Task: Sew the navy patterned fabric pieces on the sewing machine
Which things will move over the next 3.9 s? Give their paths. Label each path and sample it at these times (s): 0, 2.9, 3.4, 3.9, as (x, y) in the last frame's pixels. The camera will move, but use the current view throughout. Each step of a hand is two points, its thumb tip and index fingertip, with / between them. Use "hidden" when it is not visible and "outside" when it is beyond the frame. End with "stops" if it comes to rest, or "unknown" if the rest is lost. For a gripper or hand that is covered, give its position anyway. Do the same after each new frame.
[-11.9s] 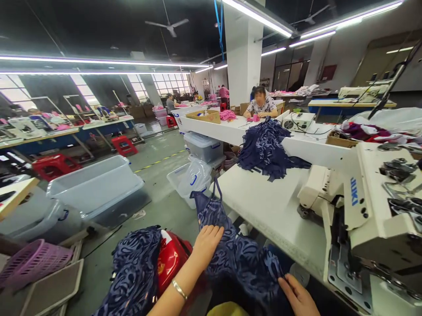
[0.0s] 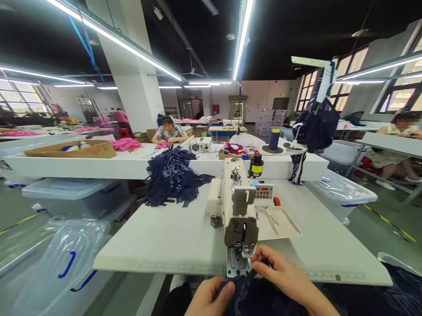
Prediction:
navy patterned garment: (260, 297) hidden outside (258, 309)
left hand: (231, 278)/(230, 296) outside (228, 299)/(238, 314) (264, 306)/outside

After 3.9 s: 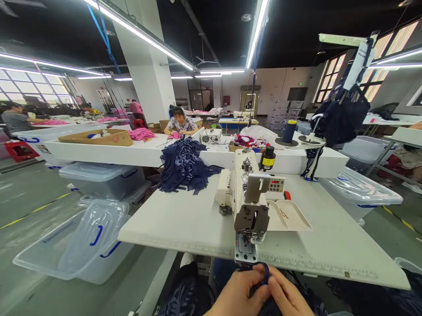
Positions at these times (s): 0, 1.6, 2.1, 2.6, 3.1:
navy patterned garment: (264, 290) (259, 275) (263, 290) (265, 290) (246, 277)
left hand: (270, 288)/(256, 300) (246, 273)/(248, 253) (242, 280)/(254, 275) outside/(257, 309) (233, 257)/(239, 244)
right hand: (271, 280)/(260, 275) (252, 231)/(249, 224) (279, 307)/(273, 286) (268, 307)/outside (255, 236)/(248, 228)

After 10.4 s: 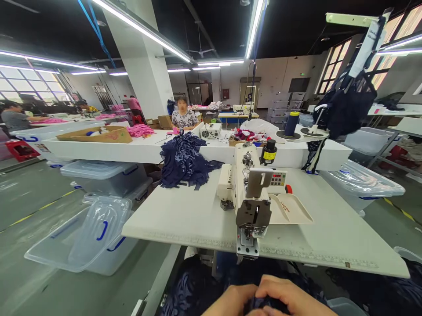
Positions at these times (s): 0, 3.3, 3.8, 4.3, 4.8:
navy patterned garment: (264, 283) hidden (269, 290) (271, 275) (257, 258)
left hand: (260, 313)/(259, 302) outside/(173, 315) (254, 294)/(255, 288) (265, 280)/(265, 282) (242, 263)/(248, 251)

